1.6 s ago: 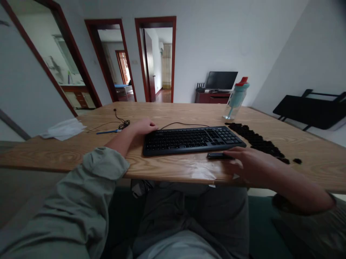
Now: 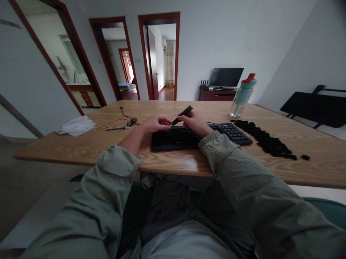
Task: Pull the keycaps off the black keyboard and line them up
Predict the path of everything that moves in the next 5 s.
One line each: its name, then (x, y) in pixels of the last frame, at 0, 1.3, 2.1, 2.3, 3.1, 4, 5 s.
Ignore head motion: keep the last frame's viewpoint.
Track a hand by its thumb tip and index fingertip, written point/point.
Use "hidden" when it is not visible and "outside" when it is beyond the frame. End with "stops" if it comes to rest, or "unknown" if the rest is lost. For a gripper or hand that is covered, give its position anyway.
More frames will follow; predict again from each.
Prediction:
black keycap puller: (182, 116) (183, 118) (183, 127) (183, 124) (179, 130) (175, 113) (172, 113)
left hand: (173, 130)/(172, 125) (167, 132)/(169, 130) (165, 133)/(163, 131) (165, 133)/(164, 131) (166, 133)/(167, 131) stops
right hand: (178, 117)/(178, 118) (178, 119)/(179, 122) (176, 129)/(179, 128) (175, 127)/(178, 127) (171, 133)/(173, 130) (164, 125)/(164, 120) (165, 125)/(166, 126)

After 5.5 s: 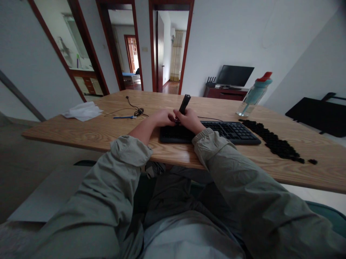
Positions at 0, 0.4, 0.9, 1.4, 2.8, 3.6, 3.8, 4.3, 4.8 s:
black keycap puller: (184, 106) (180, 104) (190, 104) (209, 100) (328, 155) (322, 158) (318, 157) (221, 95) (188, 109)
black keycap: hidden hidden hidden (195, 114) (316, 159) (307, 159) (301, 158) stops
left hand: (172, 124)/(175, 124) (172, 124)/(176, 122) (177, 123)/(176, 125) (177, 115)/(177, 115) (169, 114)/(167, 115) (170, 115)/(168, 115) (167, 115)/(166, 115) (165, 117)/(163, 119) (173, 124)/(172, 120)
right hand: (172, 111)/(174, 117) (171, 110)/(174, 117) (181, 110)/(180, 117) (197, 105)/(194, 109) (315, 161)/(314, 157) (310, 162)/(300, 157) (314, 164)/(305, 160) (195, 99)/(199, 107) (174, 109)/(178, 117)

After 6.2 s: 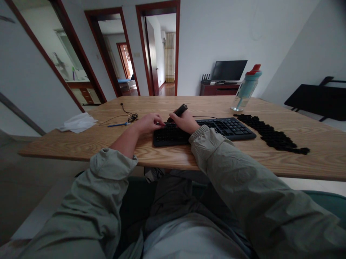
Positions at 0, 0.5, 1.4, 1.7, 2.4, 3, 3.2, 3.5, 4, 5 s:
black keycap puller: (179, 112) (176, 113) (175, 113) (174, 112) (174, 110) (179, 112) (180, 111) (181, 112) (181, 112) (195, 105)
left hand: (162, 128)/(163, 128) (163, 128)/(164, 129) (164, 128)/(165, 126) (164, 128)/(166, 126) (164, 128)/(165, 125) (165, 127)/(166, 127) (166, 127)/(166, 127) (166, 127)/(166, 126) (166, 126)/(167, 126) (170, 128)/(170, 126)
right hand: (170, 114)/(172, 120) (168, 117)/(171, 120) (164, 121)/(168, 122) (161, 122)/(161, 116) (162, 122)/(161, 116) (168, 120)/(169, 124) (168, 120)/(169, 124) (168, 120)/(169, 124) (169, 120)/(169, 125) (180, 105)/(178, 111)

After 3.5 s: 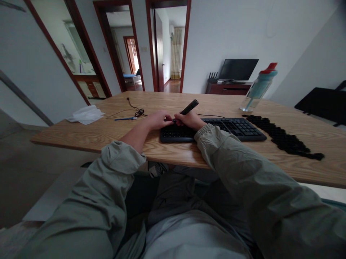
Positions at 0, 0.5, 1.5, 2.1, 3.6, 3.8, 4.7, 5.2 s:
black keycap puller: (189, 109) (189, 109) (204, 102) (208, 125) outside outside (219, 101) (212, 102)
black keycap: hidden hidden (172, 121) (204, 117) (323, 157) stops
left hand: (172, 123)/(172, 123) (173, 122)/(173, 123) (176, 125)/(176, 123) (205, 119)/(200, 109) (171, 113)/(169, 109) (173, 112)/(171, 108) (178, 113)/(176, 114) (205, 119)/(201, 113)
right hand: (175, 117)/(176, 120) (176, 117)/(176, 121) (188, 102)/(185, 108) (211, 127)/(201, 116) (321, 128)/(322, 136) (327, 125)/(323, 133) (223, 89)/(212, 106) (213, 93)/(206, 109)

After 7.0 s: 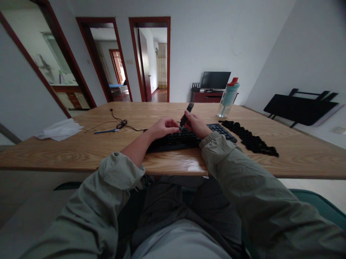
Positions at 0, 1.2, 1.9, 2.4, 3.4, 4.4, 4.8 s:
black keycap puller: (187, 115) (186, 114) (176, 115) (165, 122) (168, 122) (166, 122) (162, 132)
left hand: (180, 130)/(178, 128) (180, 131)/(174, 125) (157, 122)/(156, 121) (149, 135)/(150, 130) (148, 134)/(149, 134) stops
right hand: (184, 108)/(183, 121) (183, 110)/(183, 121) (169, 116)/(172, 123) (155, 125)/(157, 125) (157, 123)/(160, 127) (156, 124)/(159, 127) (154, 135)/(158, 133)

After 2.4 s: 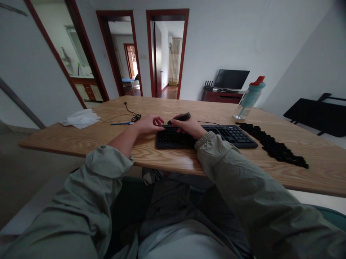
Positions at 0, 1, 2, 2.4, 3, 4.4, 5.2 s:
black keycap puller: (181, 119) (184, 119) (182, 119) (177, 128) (174, 114) (175, 109) (181, 117)
right hand: (171, 121)/(172, 121) (173, 119)/(175, 123) (172, 120)/(174, 124) (169, 130)/(173, 129) (164, 124)/(166, 122) (164, 119)/(168, 126) (168, 119)/(170, 122)

